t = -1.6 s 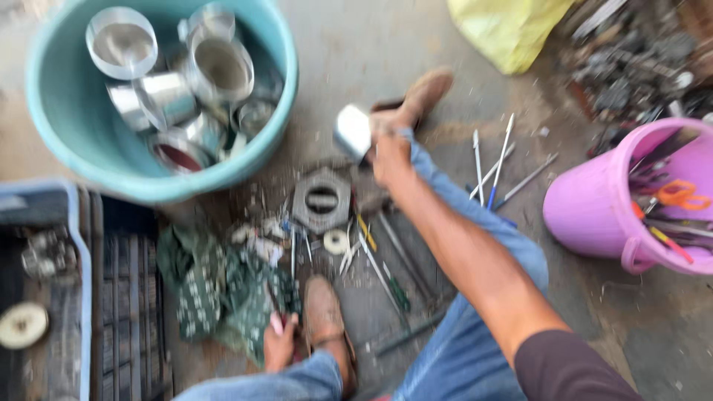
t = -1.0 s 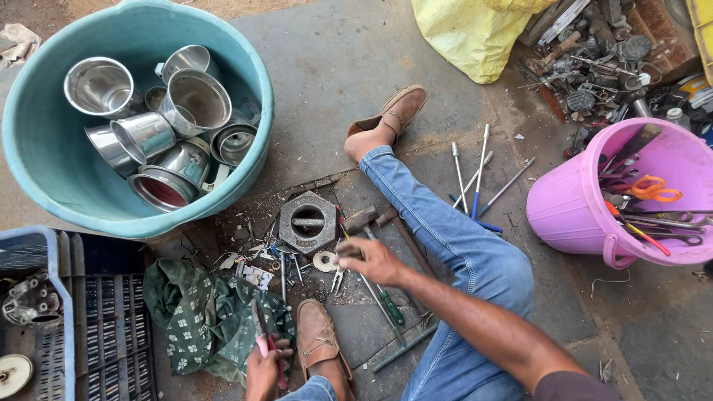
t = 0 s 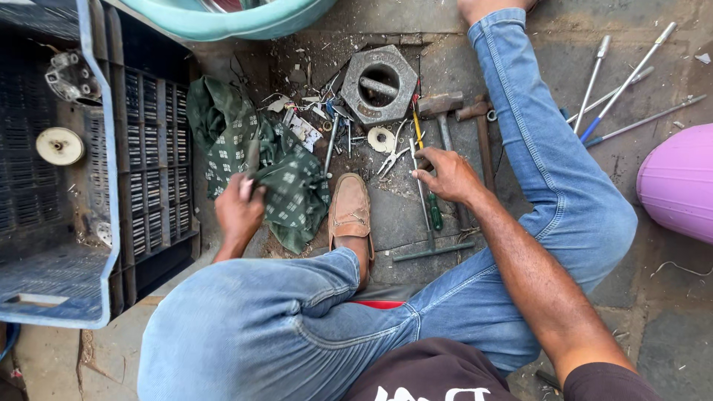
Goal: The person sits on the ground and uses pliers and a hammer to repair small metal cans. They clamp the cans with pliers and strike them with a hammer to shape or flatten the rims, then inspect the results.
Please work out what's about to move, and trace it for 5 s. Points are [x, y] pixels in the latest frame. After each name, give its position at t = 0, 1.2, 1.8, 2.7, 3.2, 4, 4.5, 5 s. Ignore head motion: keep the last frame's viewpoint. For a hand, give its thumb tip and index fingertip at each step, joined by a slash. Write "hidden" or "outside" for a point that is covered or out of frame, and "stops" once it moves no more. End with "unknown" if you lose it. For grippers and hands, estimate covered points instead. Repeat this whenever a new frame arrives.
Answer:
pliers with red and pink handles: [248, 175] [127, 236] [215, 188] [253, 192] stops
green patterned cloth: [262, 162] [217, 196] [233, 190] [252, 190] stops
short steel cup: outside outside outside outside outside outside [395, 81] [445, 75]
left hand: [261, 187]/[254, 180] [164, 228]/[149, 227] [226, 207]/[216, 200] [380, 262]/[415, 257] [384, 242]/[431, 226] outside [362, 122]/[366, 109] [386, 154]/[391, 127]
right hand: [414, 174]/[417, 156] [333, 196]/[333, 191] [378, 189]/[379, 177] [392, 188]/[397, 172] [382, 190]/[382, 171] [383, 186]/[382, 162] [454, 157]/[409, 106] [480, 62]/[431, 63]

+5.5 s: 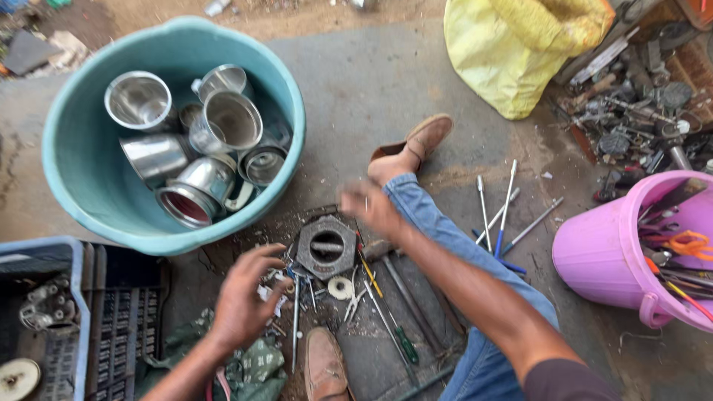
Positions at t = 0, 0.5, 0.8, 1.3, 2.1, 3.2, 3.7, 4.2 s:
large teal plastic tub: [175, 134] [183, 132] [190, 131] [196, 236] stops
tall steel mixer jar: [226, 123] [226, 123] [226, 123] [230, 131] [293, 267] [313, 311] [309, 310] [320, 299]
light blue plastic jar base: hidden hidden hidden hidden [344, 284] [343, 295] [340, 299] [349, 258]
left hand: [287, 282]/[279, 268] [245, 220]/[222, 203] [250, 234]/[229, 222] [227, 159]/[229, 145] [251, 284]/[268, 283] [287, 338]/[305, 349] [284, 337]/[303, 346] [258, 358]/[276, 359]
right hand: [350, 198]/[346, 188] [348, 309]/[345, 287] [348, 309]/[343, 284] [351, 310]/[345, 286] [334, 331]/[347, 245] [339, 323]/[340, 267] [336, 331]/[336, 270] [365, 257]/[337, 261]

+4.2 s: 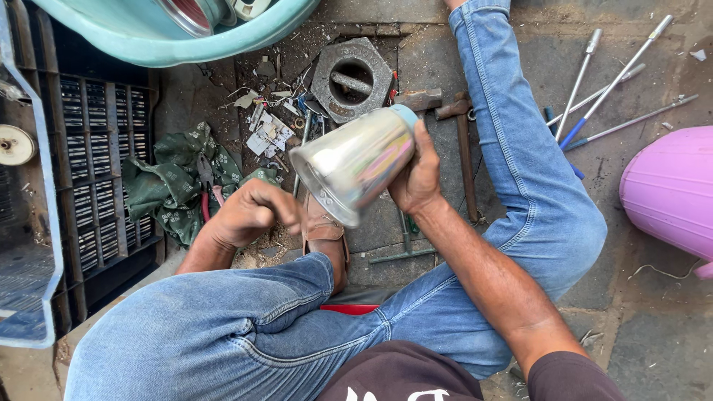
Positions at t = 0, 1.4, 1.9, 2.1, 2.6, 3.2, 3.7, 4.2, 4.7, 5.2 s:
tall steel mixer jar: [352, 163] [348, 72] [348, 72] [348, 72] [348, 72] [348, 72] [361, 96] [367, 90] [365, 83] [375, 88]
light blue plastic jar base: [405, 120] [344, 56] [344, 56] [344, 56] [344, 56] [344, 56] [352, 90] [351, 84] [346, 83] [337, 65]
steel-handled hammer: [420, 107] [420, 107] [420, 107] [420, 107] [425, 127] [439, 133] [397, 150] [458, 136] [426, 121] [402, 123]
T-shaped socket wrench with green handle: [404, 232] [404, 232] [404, 232] [405, 207] [411, 219] stops
left hand: [267, 218]/[289, 219] [279, 164]/[279, 190] [290, 169]/[286, 188] [292, 171]/[289, 188] [297, 173]/[291, 192] [314, 171]/[293, 107] [393, 114]/[330, 58] [391, 108]/[330, 54] stops
right hand: [424, 123]/[382, 116] [370, 92]/[407, 38] [406, 171]/[430, 177] [399, 185]/[421, 182] [410, 165]/[433, 160] [433, 169]/[438, 168] [412, 187]/[418, 153] [481, 223]/[466, 173] [453, 167]/[459, 177] [426, 155]/[448, 165]

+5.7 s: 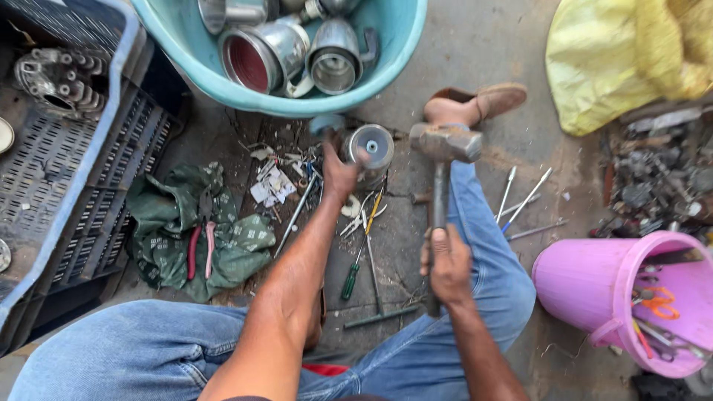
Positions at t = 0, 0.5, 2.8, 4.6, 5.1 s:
light blue plastic jar base: [328, 126] [275, 160] [507, 322] outside hidden
steel-handled hammer: [440, 195] [404, 233] [418, 274] [418, 274] [404, 244]
left hand: [366, 153]/[332, 128] [288, 171]/[255, 149] unknown
right hand: [438, 229]/[425, 239] [387, 241]/[392, 250] [470, 326]/[518, 327] outside [395, 249]/[410, 258]

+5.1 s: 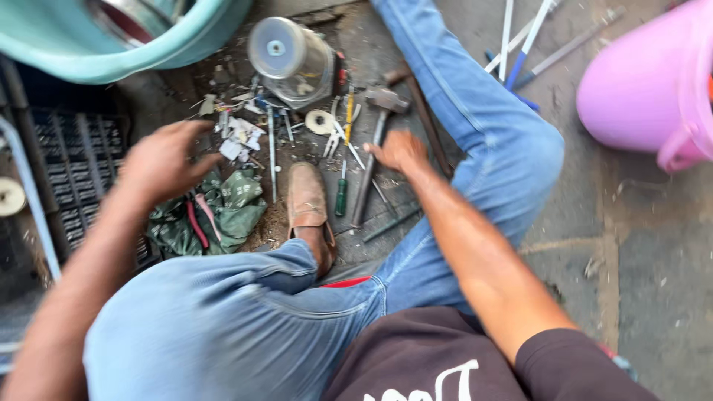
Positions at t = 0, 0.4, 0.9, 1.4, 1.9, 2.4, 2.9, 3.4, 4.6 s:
tall steel mixer jar: [293, 61] [240, 93] [251, 98] [253, 100] [263, 107] [257, 90] [257, 89] [251, 92] [266, 106]
steel-handled hammer: [375, 139] [356, 154] [191, 106] [148, 85] [163, 132] [163, 143] [314, 164] [339, 155] [170, 246]
grey round disc with centre hole: [275, 47] [275, 47] [253, 90] [253, 93] [261, 102] [251, 86] [242, 80] [233, 87] [385, 131]
left hand: [219, 159]/[207, 121] [272, 133]/[198, 75] [275, 119]/[218, 76] [276, 125]/[220, 80] [280, 127]/[231, 82] [278, 118]/[225, 75] [267, 111]/[200, 54] [254, 105]/[196, 64] [309, 196]/[300, 185]
right hand: [366, 150]/[390, 149] [352, 161]/[354, 164] [310, 150]/[303, 124] [286, 99]/[311, 114] [296, 120]/[317, 119] [294, 117]/[309, 113] [360, 148]/[373, 170] [371, 149]/[379, 164] [375, 124]/[366, 112]

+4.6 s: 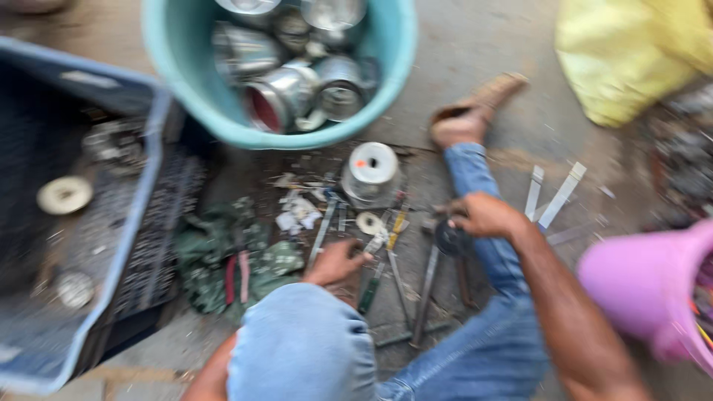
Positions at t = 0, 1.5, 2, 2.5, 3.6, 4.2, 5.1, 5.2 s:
tall steel mixer jar: [371, 174] [385, 192] [370, 225] [373, 224] [369, 206] [371, 210] stops
left hand: [370, 258]/[360, 244] [360, 186]/[359, 154] [327, 198]/[361, 200] [332, 201]/[363, 206] [322, 205]/[346, 190] [322, 212]/[347, 195] stops
right hand: [452, 227]/[446, 215] [430, 231]/[446, 208] [419, 245]/[435, 205] [387, 268]/[406, 236] [388, 249]/[391, 247] [391, 256]/[398, 251] [390, 256]/[392, 257] [390, 257]/[391, 258]

